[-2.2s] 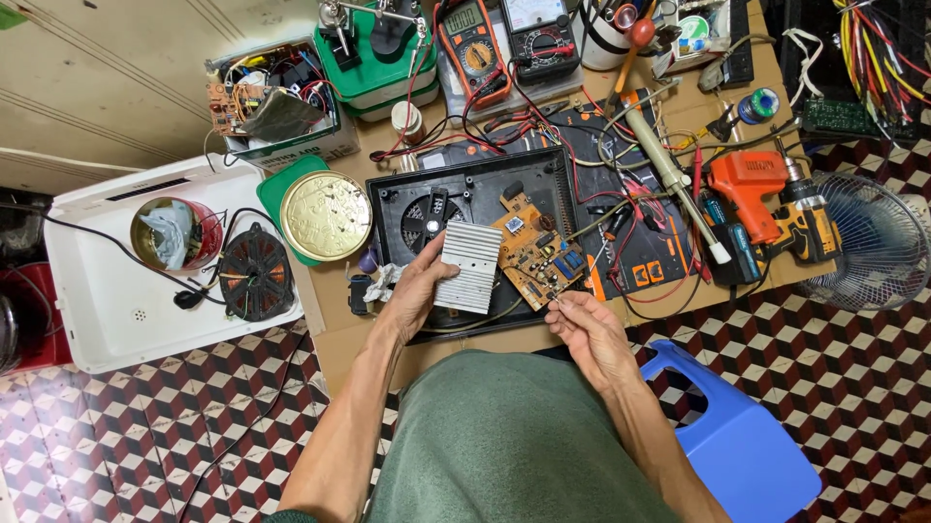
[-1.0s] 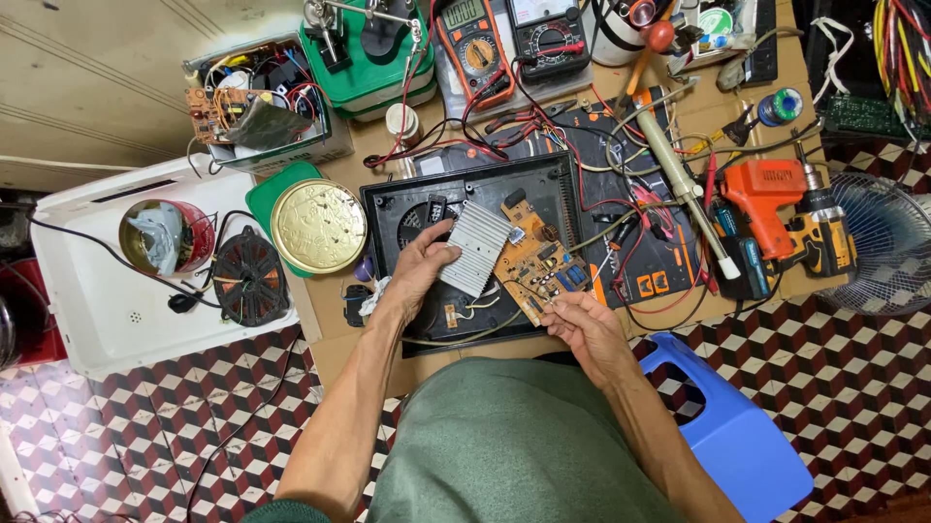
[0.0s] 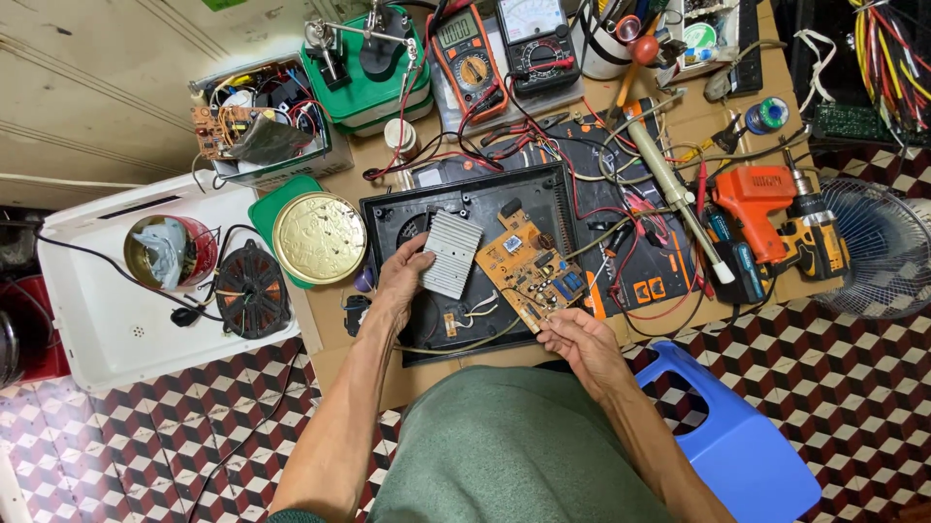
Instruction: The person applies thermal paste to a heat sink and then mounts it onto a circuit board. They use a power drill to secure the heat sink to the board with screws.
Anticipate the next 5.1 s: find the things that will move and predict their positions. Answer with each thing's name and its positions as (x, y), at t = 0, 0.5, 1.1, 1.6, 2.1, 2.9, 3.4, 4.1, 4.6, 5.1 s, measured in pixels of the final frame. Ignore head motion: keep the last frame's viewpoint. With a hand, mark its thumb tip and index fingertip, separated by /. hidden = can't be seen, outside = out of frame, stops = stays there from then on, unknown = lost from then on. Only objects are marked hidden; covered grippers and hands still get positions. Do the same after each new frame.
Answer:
silver finned aluminium heat sink: (451, 254) (467, 241) (486, 248) (497, 258) (499, 254) (485, 264) (484, 268) (467, 263) (466, 266) (471, 257)
left hand: (434, 255)/(435, 236) (451, 253)/(454, 239) (475, 263)/(469, 251) (490, 275)/(477, 264) (488, 273)/(478, 258) (466, 286)/(462, 265) (467, 289)/(467, 270) (448, 284)/(451, 279) (446, 283)/(452, 284) (452, 283)/(453, 266)

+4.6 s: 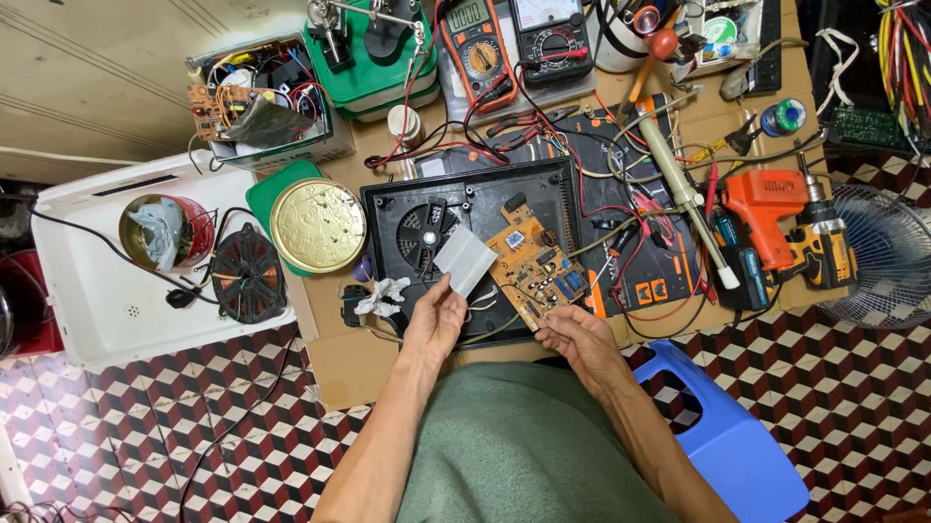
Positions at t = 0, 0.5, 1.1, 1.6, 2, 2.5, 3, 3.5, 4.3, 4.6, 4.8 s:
silver finned aluminium heat sink: (465, 260) (471, 252) (489, 256) (506, 257) (546, 305) (608, 305) (611, 311) (651, 319) (658, 321) stops
left hand: (445, 278)/(451, 278) (451, 279)/(452, 260) (472, 285)/(464, 258) (479, 300)/(473, 271) (525, 323)/(524, 282) (585, 403)/(569, 307) (584, 389)/(576, 359) (619, 408)/(632, 357) (602, 397)/(578, 316) (595, 400)/(590, 344) (599, 396)/(598, 343)
right hand: (554, 318)/(549, 317) (554, 322)/(548, 320) (552, 327)/(546, 324) (620, 237)/(618, 232) (557, 216)/(562, 208) (652, 213)/(650, 211) (662, 212)/(661, 212) (663, 218)/(654, 221) (662, 214)/(654, 219) (666, 220)/(659, 223) (654, 221)/(649, 222)

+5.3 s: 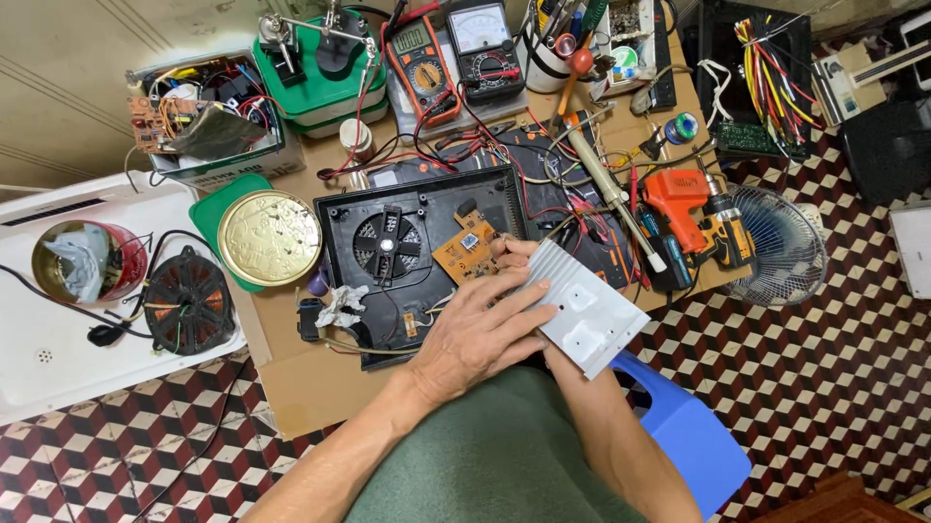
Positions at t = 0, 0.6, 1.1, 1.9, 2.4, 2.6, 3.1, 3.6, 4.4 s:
silver finned aluminium heat sink: (585, 308) (580, 328) (559, 333) (443, 270) (429, 271) (416, 270) (419, 269) (427, 270) (420, 265)
left hand: (536, 348)/(549, 310) (541, 358)/(554, 325) (541, 367)/(544, 311) (446, 306)/(410, 263) (437, 304)/(397, 263) (425, 304)/(382, 264) (427, 303)/(384, 261) (433, 303)/(392, 261) (427, 299)/(385, 257)
right hand: (508, 242)/(502, 248) (531, 300)/(499, 280) (552, 295)/(526, 285) (534, 306)/(526, 305) (523, 314)/(518, 311) (517, 318)/(513, 316) stops

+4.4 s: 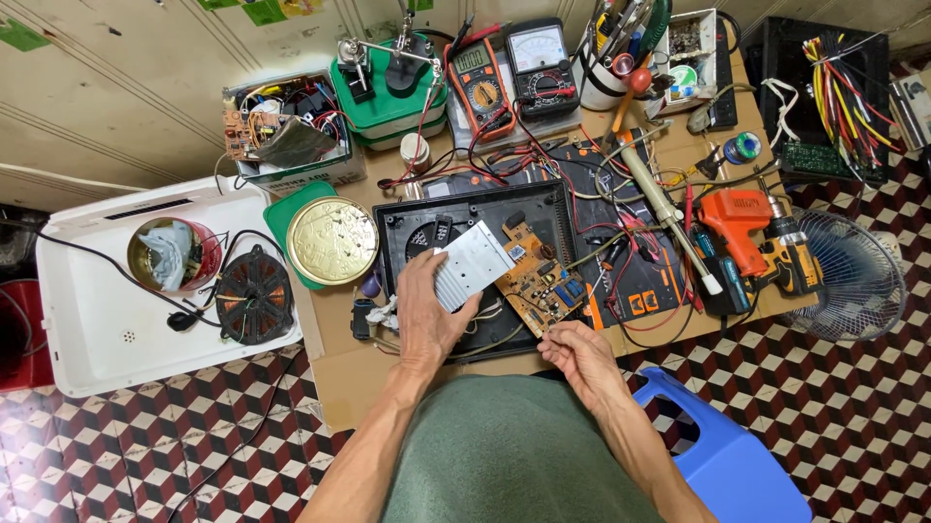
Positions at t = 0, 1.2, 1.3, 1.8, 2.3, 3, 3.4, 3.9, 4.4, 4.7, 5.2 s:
silver finned aluminium heat sink: (471, 266) (491, 273) (488, 275) (513, 248) (565, 199) (542, 153) (518, 139) (528, 140) (536, 105) (537, 102) (551, 98)
left hand: (475, 299)/(440, 255) (474, 271)/(479, 284) (472, 266)/(481, 281) (517, 249)/(514, 254) (551, 190)/(549, 204) (517, 108)/(512, 177) (512, 119)/(464, 120) (523, 139)/(475, 111) (507, 89)/(490, 77) (504, 89)/(489, 89) (538, 100)/(491, 79)
right hand: (558, 331)/(553, 329) (563, 324)/(557, 322) (565, 317)/(561, 316) (603, 224)/(596, 224) (625, 168)/(620, 167) (593, 134)/(587, 137) (589, 120)/(583, 123) (588, 148)/(580, 149) (595, 130)/(588, 129) (600, 123)/(591, 117) (623, 117)/(611, 112)

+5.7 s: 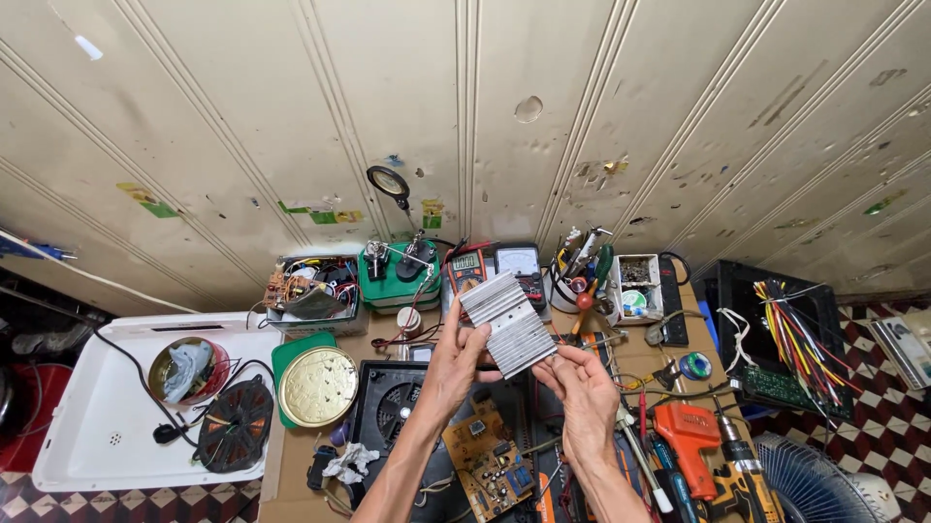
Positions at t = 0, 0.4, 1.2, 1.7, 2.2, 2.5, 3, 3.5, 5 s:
silver finned aluminium heat sink: (508, 324) (498, 324) (499, 325) (502, 325) (503, 322) (508, 320) (516, 324) (521, 326) (447, 418)
left hand: (484, 329)/(458, 292) (491, 341)/(449, 291) (490, 344)/(451, 296) (494, 345)/(454, 296) (488, 336)/(458, 293) (494, 331)/(463, 289) (500, 332)/(468, 295) (506, 335)/(478, 297) (428, 400)/(426, 393)
right hand: (561, 357)/(559, 349) (552, 356)/(549, 348) (554, 356)/(550, 348) (556, 358)/(552, 349) (557, 356)/(552, 347) (563, 354)/(558, 345) (569, 358)/(564, 349) (574, 364)/(568, 354) (498, 453)/(493, 445)

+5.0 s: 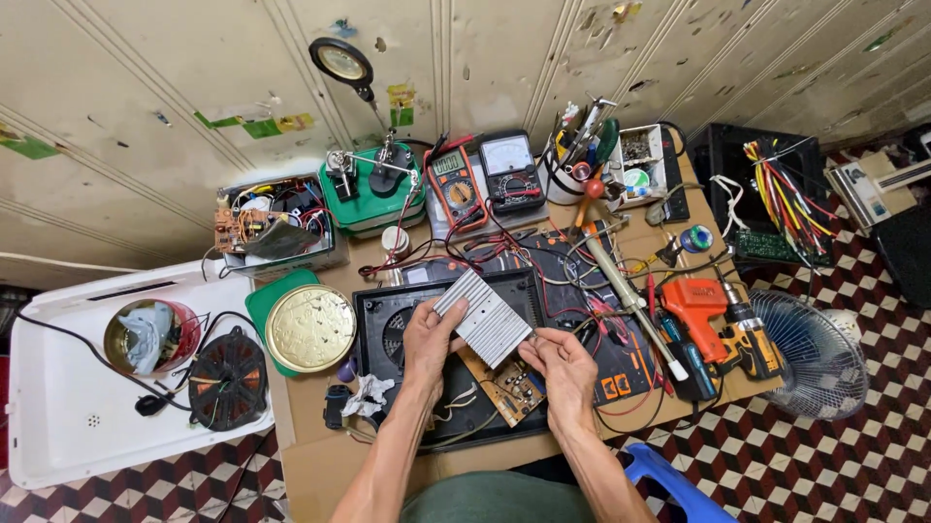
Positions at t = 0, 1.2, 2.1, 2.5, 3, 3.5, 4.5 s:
silver finned aluminium heat sink: (483, 318) (422, 326) (432, 324) (409, 324) (400, 324) (406, 327) (410, 321)
left hand: (462, 305)/(454, 299) (441, 321)/(463, 317) (459, 323)/(484, 322) (433, 321)/(459, 319) (422, 322)/(449, 321) (429, 328)/(452, 325) (436, 323)/(460, 335)
right hand: (542, 338)/(534, 332) (551, 364)/(546, 360) (552, 376)/(549, 370) stops

